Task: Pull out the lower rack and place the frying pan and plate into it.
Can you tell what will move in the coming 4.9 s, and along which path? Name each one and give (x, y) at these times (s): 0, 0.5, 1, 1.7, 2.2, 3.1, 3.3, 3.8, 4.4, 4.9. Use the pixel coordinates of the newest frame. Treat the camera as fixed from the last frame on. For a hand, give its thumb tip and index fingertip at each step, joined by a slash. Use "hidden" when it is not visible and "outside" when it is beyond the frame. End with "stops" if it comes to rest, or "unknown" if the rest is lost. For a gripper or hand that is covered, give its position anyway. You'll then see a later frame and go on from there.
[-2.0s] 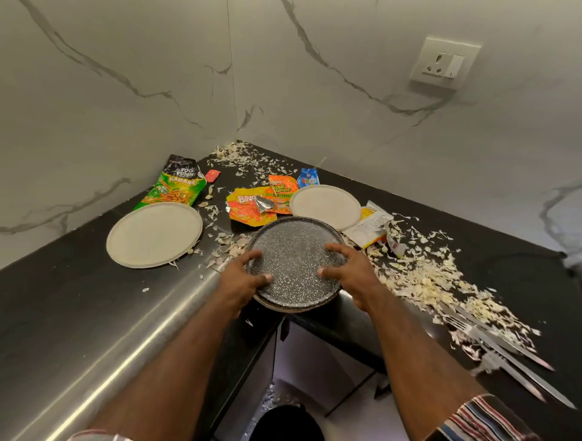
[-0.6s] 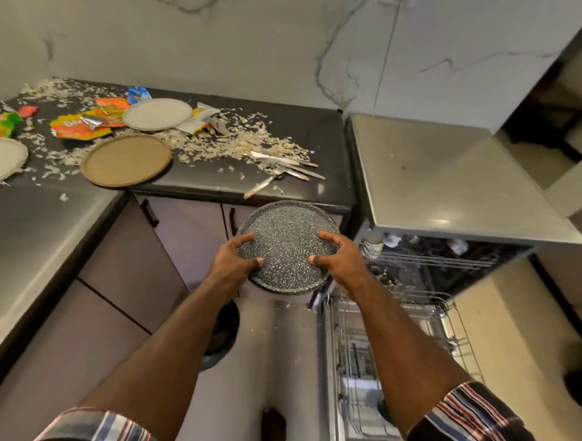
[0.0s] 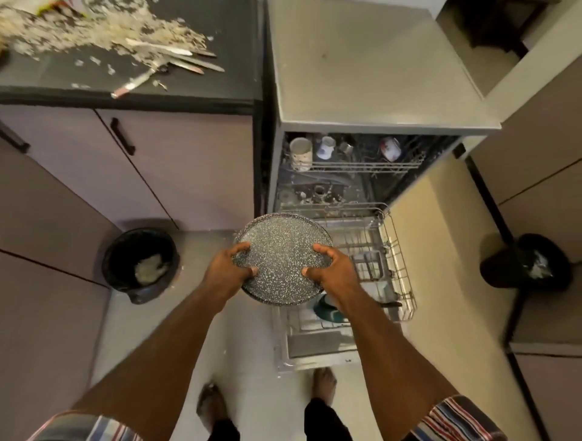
dark gray speckled plate: (283, 258) (358, 264) (358, 260) (392, 228) (388, 227) (380, 225) stops
left hand: (259, 271)/(251, 243) (341, 266)/(335, 247) (343, 259)/(335, 245) (388, 250)/(379, 241) (385, 250)/(377, 240) (387, 249)/(378, 237) (384, 249)/(376, 237) (384, 244)/(375, 234) (380, 233)/(363, 224) (347, 237)/(325, 227)
right hand: (305, 274)/(313, 247) (384, 272)/(389, 253) (391, 266)/(391, 261) (410, 230)/(413, 224) (404, 225)/(407, 218) (394, 226)/(397, 217) (392, 228)/(394, 218) (391, 231)/(390, 223) (385, 232)/(389, 213) (347, 238)/(348, 214)

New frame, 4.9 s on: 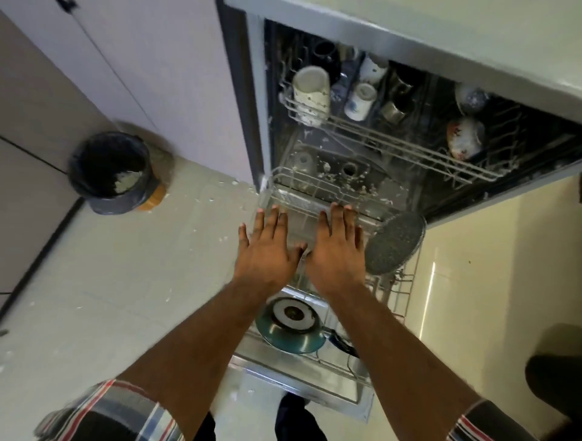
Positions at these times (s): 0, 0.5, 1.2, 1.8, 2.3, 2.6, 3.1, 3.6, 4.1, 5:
tan speckled plate: hidden outside outside outside outside outside outside outside outside (50, 78)
left hand: (302, 239)/(282, 208) outside outside outside outside outside outside outside outside outside
right hand: (303, 240)/(326, 204) outside outside outside outside outside outside outside outside outside/(44, 27)

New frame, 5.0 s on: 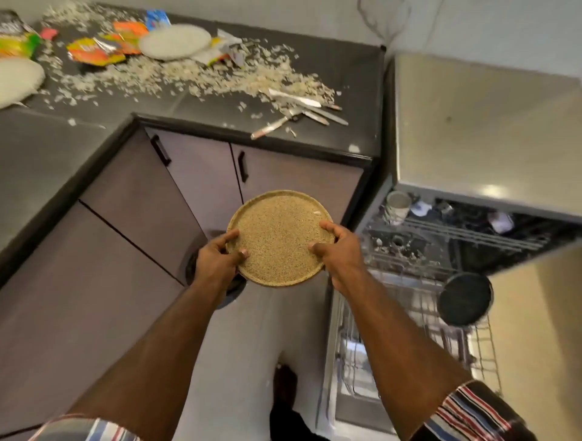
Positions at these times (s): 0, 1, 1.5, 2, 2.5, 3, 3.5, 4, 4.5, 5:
tan speckled plate: (281, 237) (447, 353) (469, 322) (476, 301) (464, 298) (457, 301) (459, 297) (459, 299) (459, 303) (470, 296)
left hand: (246, 253)/(238, 233) (421, 360)/(412, 338) (439, 327)/(432, 309) (447, 315)/(437, 302) (440, 316)/(431, 304) (436, 313)/(426, 302) (439, 312)/(427, 302) (444, 311)/(430, 300) stops
right hand: (308, 248)/(321, 223) (485, 373)/(484, 349) (500, 343)/(498, 323) (497, 307)/(491, 296) (476, 303)/(471, 292) (466, 308)/(462, 298) (464, 308)/(462, 297) (461, 312)/(460, 296) (466, 311)/(466, 295) (479, 309)/(474, 293)

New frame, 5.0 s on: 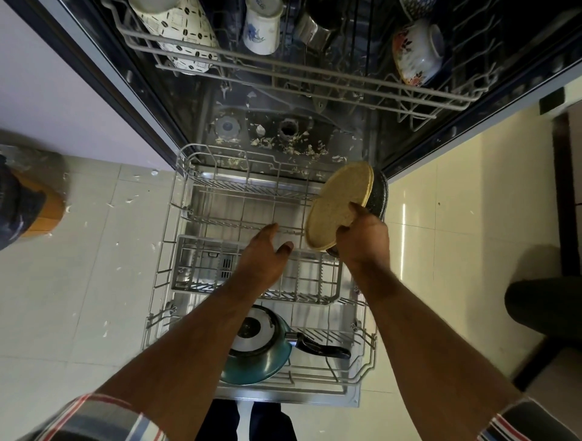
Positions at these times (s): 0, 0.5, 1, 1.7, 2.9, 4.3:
tan speckled plate: (338, 206) (353, 203) (327, 207) (314, 214) (316, 208) (316, 208)
left hand: (292, 241)/(276, 221) (299, 239)/(282, 216) (291, 241)/(276, 220) (282, 241)/(266, 218) (157, 277)/(121, 221) unknown
right hand: (349, 228)/(351, 200) (368, 227)/(367, 200) (345, 232)/(342, 201) (325, 235)/(327, 198) (172, 279)/(187, 206) unknown

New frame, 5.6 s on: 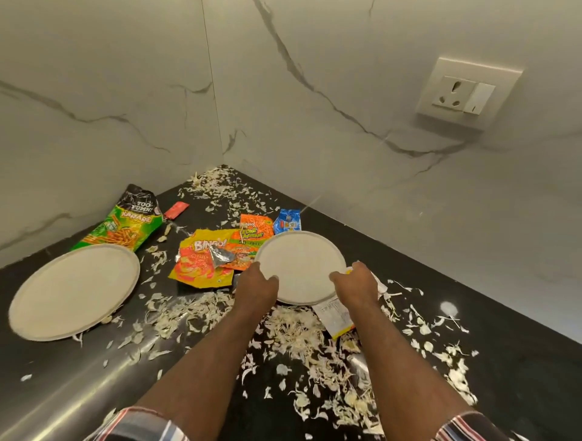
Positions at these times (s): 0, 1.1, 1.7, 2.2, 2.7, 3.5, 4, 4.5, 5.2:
white plate: (301, 267) (276, 330) outside hidden hidden hidden hidden hidden outside
left hand: (274, 275)/(255, 262) (238, 343)/(219, 311) outside outside unknown
right hand: (334, 274)/(351, 269) (336, 355)/(340, 330) outside outside unknown

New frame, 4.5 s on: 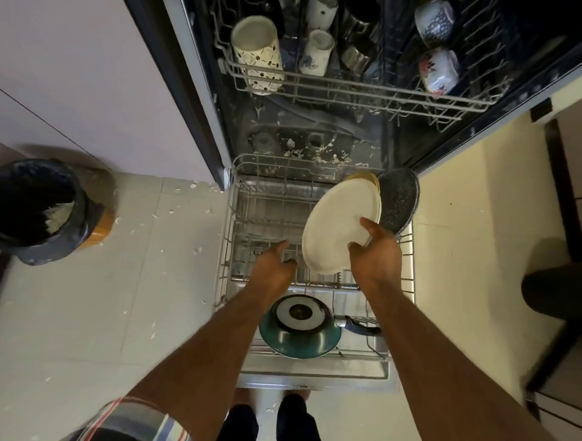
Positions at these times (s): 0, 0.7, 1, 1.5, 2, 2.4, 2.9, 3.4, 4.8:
white plate: (341, 225) (323, 188) (305, 207) (287, 195) (291, 194) (308, 206) (306, 186) (269, 189) (275, 199)
left hand: (294, 258)/(287, 237) (306, 226)/(312, 210) (283, 200)/(294, 195) (285, 212)/(268, 184) (273, 212)/(261, 183) (273, 228)/(268, 213) (309, 228)/(307, 209) (266, 222)/(260, 199) (268, 229)/(256, 207)
right hand: (354, 243)/(362, 216) (325, 202)/(334, 184) (321, 217)/(322, 212) (290, 230)/(291, 222) (284, 233)/(282, 229) (333, 223)/(344, 213) (312, 200)/(330, 172) (272, 228)/(269, 217) (286, 253)/(288, 231)

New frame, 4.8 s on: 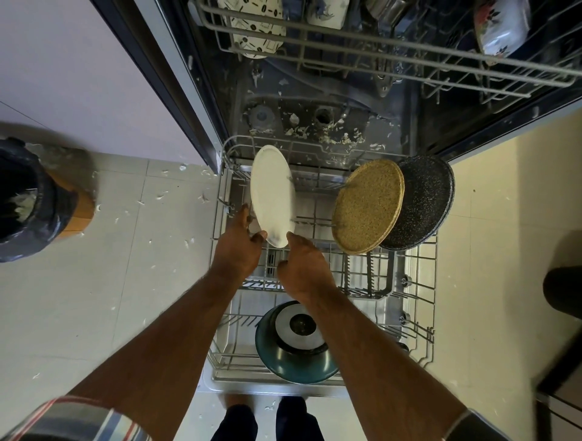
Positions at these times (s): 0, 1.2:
white plate: (273, 195) (218, 231)
left hand: (265, 233)/(250, 205) (96, 379)/(6, 252)
right hand: (286, 263)/(288, 235) (127, 358)/(134, 229)

